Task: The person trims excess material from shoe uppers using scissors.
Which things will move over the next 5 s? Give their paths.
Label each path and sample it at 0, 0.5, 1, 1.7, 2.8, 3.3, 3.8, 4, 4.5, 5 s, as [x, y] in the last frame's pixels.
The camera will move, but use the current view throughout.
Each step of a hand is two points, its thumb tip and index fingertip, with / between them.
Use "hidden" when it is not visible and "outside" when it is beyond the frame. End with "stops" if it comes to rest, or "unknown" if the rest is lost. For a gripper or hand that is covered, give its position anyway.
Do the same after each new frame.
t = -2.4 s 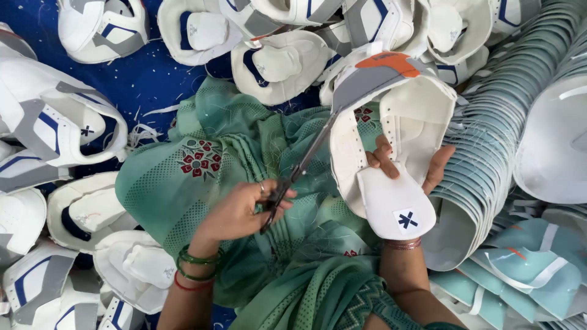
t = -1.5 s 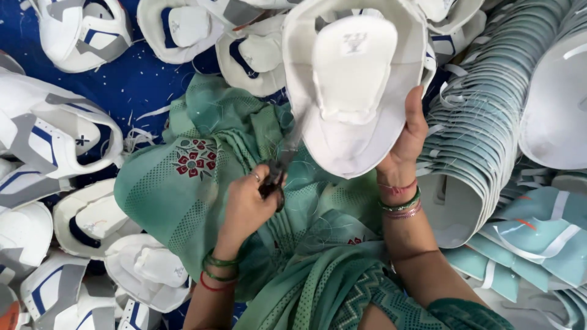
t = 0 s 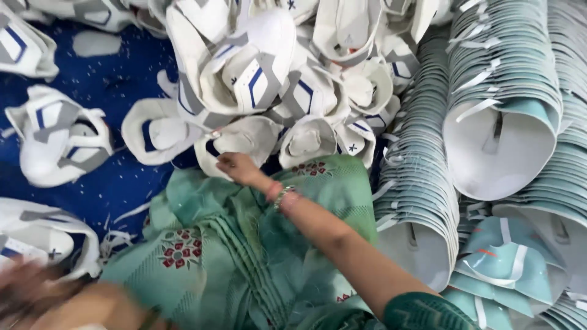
metal scissors with dark handles: hidden [131, 207] [124, 229] [268, 256] [280, 240] [266, 227] [282, 206] [280, 198] [207, 183] [243, 189]
white and grey shoe upper: [240, 144] [230, 161] [290, 206] [306, 205] [303, 196] [372, 230] [323, 203] [324, 200] [331, 193] [328, 192]
left hand: [71, 232]/[60, 233] [171, 205]/[161, 203] [143, 233]/[149, 232] [277, 283]/[281, 265] [284, 276]/[295, 262] [306, 275]/[283, 232] [309, 219]/[296, 224] [296, 223]/[288, 218] [223, 206]/[215, 197] [246, 221]/[237, 204]
right hand: [216, 165]/[219, 162] [186, 165]/[191, 170] [304, 192]/[293, 183] [318, 178]/[311, 168] [328, 182]/[319, 165] [369, 187]/[352, 189] [334, 205]/[331, 192] [318, 215]/[320, 206] [327, 214]/[325, 202] [331, 213]/[331, 209]

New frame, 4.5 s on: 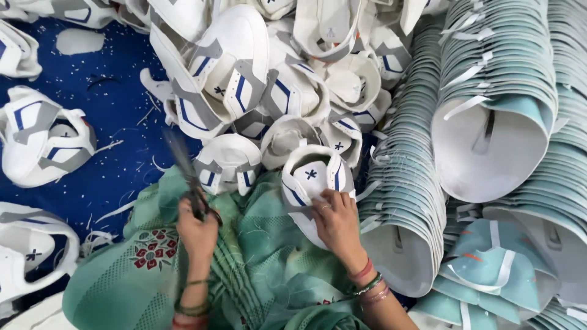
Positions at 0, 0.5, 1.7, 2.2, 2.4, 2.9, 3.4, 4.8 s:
metal scissors with dark handles: [194, 186] [231, 190] [268, 224] [272, 221] [276, 220] [238, 208] [253, 213] [258, 226]
left hand: [211, 209]/[202, 200] [235, 222]/[225, 206] [237, 231]/[242, 218] [241, 229]/[246, 213] [247, 226]/[252, 211] [227, 233]/[222, 217] [242, 238]/[237, 218] [232, 241]/[232, 223]
right hand: [315, 213]/[313, 201] [319, 212]/[318, 208] [321, 215]/[321, 211] [333, 212]/[336, 205] [330, 214]/[332, 210] [346, 198]/[369, 176] [296, 209]/[296, 197] [309, 196]/[310, 197]

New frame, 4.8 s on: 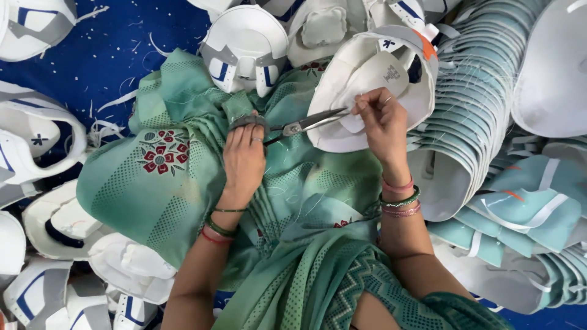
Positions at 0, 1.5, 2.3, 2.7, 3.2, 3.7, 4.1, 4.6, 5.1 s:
metal scissors with dark handles: [291, 129] [299, 77] [272, 105] [276, 122] [301, 74] [203, 69] [129, 108] [254, 159] [243, 156]
white and grey shoe upper: [374, 89] [374, 87] [367, 85] [368, 92] [368, 92] [299, 100] [247, 159] [311, 72] [280, 73]
left hand: [260, 143]/[260, 122] [316, 115]/[310, 102] [261, 139]/[252, 117] [244, 137]/[244, 121] [328, 113]/[305, 95] [256, 113]/[239, 99] [193, 145]/[177, 136] [236, 195]/[214, 168] [229, 189]/[212, 168]
right hand: [360, 102]/[361, 103] [331, 102]/[326, 94] [324, 87]/[327, 82] [334, 91]/[335, 91] [346, 177]/[340, 185] [497, 289]/[479, 283] [305, 103]/[292, 99] [315, 138]/[321, 84] [382, 80]/[336, 89]

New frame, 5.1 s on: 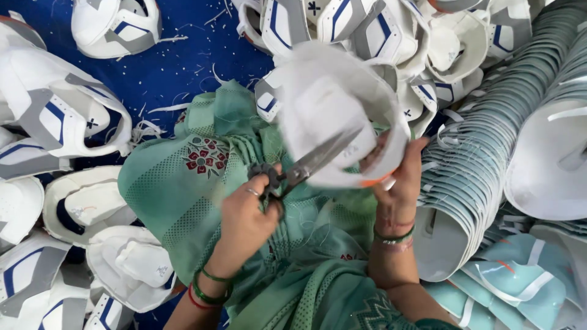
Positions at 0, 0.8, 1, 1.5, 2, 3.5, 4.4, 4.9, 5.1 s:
metal scissors with dark handles: [297, 173] [243, 129] [256, 127] [274, 148] [274, 157] [275, 153] [327, 154] [328, 186] [336, 182]
white and grey shoe upper: [341, 117] [329, 109] [343, 118] [376, 100] [369, 105] hidden hidden hidden hidden
white and grey shoe upper: [272, 94] [272, 94] [272, 94] [272, 94] [272, 94] [382, 110] [383, 160] [369, 154] [370, 155]
left hand: [274, 200]/[269, 177] [294, 147]/[283, 149] [298, 155]/[286, 153] [296, 177]/[285, 174] [298, 177]/[285, 169] [298, 186]/[288, 163] [340, 187]/[329, 169] [298, 203]/[301, 175] [304, 193]/[309, 174]
right hand: [425, 142]/[386, 140] [362, 160]/[349, 130] [389, 148]/[342, 131] [420, 124]/[392, 98] [396, 130]/[379, 110] [424, 108]/[434, 84] [390, 207]/[382, 200] [399, 166]/[403, 168] [401, 167]/[402, 169]

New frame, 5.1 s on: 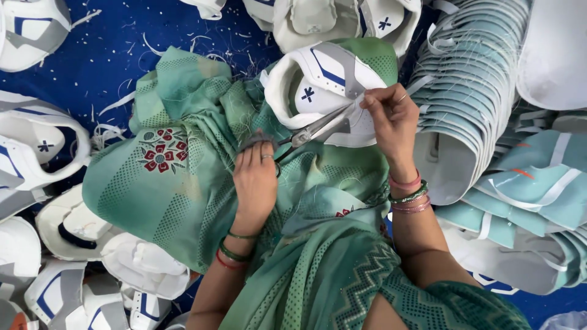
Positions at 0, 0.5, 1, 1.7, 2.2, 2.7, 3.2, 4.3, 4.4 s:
metal scissors with dark handles: [300, 138] [284, 136] [299, 138] [292, 115] [300, 81] [296, 118] [299, 117] [251, 95] [261, 110]
white and grey shoe upper: [328, 94] [330, 93] [332, 93] [414, 77] [381, 74] [377, 72] [380, 74] [360, 73] [345, 72]
left hand: [269, 159]/[266, 138] [262, 167]/[255, 146] [278, 167]/[273, 150] [331, 157]/[311, 125] [316, 116]/[307, 107] [266, 141]/[262, 116] [265, 138]/[266, 116] [303, 124]/[292, 114] [306, 135]/[292, 126]
right hand: [369, 97]/[371, 98] [401, 84]/[401, 90] [436, 81]/[438, 80] [423, 101]/[410, 74] [363, 100]/[362, 84] [368, 75]/[366, 76] [374, 73]/[372, 75] [373, 130]/[372, 105] [395, 112]/[364, 75]

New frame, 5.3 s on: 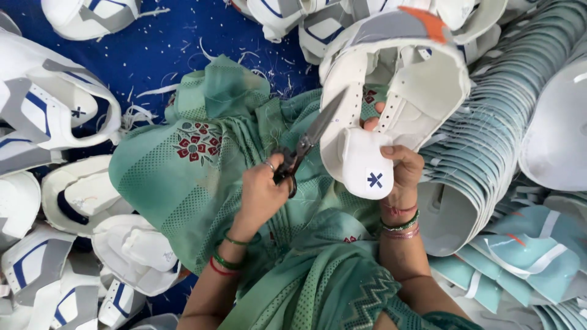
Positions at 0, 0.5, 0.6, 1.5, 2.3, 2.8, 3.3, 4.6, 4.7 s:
metal scissors with dark handles: [304, 145] [288, 149] [287, 148] [300, 145] [291, 157] [309, 164] [308, 162] [268, 140] [270, 141]
white and grey shoe upper: [394, 96] [400, 103] [403, 105] [333, 131] [356, 124] [386, 114] [383, 115] [377, 109] [382, 102]
left hand: [287, 175]/[284, 163] [281, 182]/[276, 142] [265, 181]/[263, 148] [324, 176]/[307, 153] [308, 205]/[307, 186] [282, 197]/[277, 172] [278, 197]/[277, 179] [266, 178]/[265, 161] [266, 180]/[265, 162]
right hand: [388, 156]/[378, 109] [388, 162]/[390, 113] [390, 164]/[391, 117] [384, 152]/[345, 132] [394, 145]/[383, 112] [370, 150]/[378, 126] [359, 156]/[366, 135] [347, 160]/[345, 142] [340, 160]/[337, 145]

